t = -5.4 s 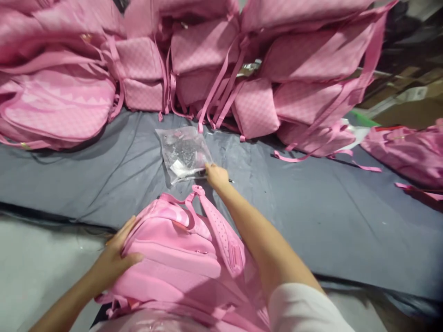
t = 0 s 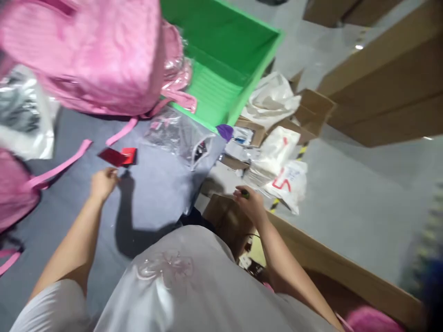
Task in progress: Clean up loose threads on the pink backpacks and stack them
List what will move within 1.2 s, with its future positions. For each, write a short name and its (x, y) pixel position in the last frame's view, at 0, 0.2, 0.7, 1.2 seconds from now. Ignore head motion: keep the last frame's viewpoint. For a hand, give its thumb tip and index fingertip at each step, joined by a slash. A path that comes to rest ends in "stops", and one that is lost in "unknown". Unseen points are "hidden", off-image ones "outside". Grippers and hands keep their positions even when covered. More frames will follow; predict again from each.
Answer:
green-handled thread snips: (244, 193) (194, 223) outside hidden
red and black hang tags: (119, 157) (150, 210) (108, 253) (251, 260)
left hand: (114, 173)/(115, 171) (119, 210)/(122, 212) (125, 229)/(126, 241) (191, 253)/(195, 253)
right hand: (233, 191)/(230, 188) (187, 220)/(185, 208) outside (267, 263)/(264, 240)

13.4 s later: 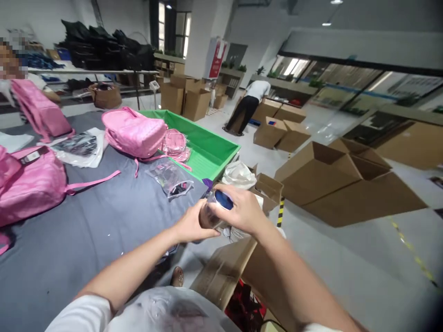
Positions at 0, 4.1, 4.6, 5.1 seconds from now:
clear drinking bottle: (211, 212) hidden hidden (180, 266)
blue-topped bottle lid: (223, 199) hidden hidden (213, 278)

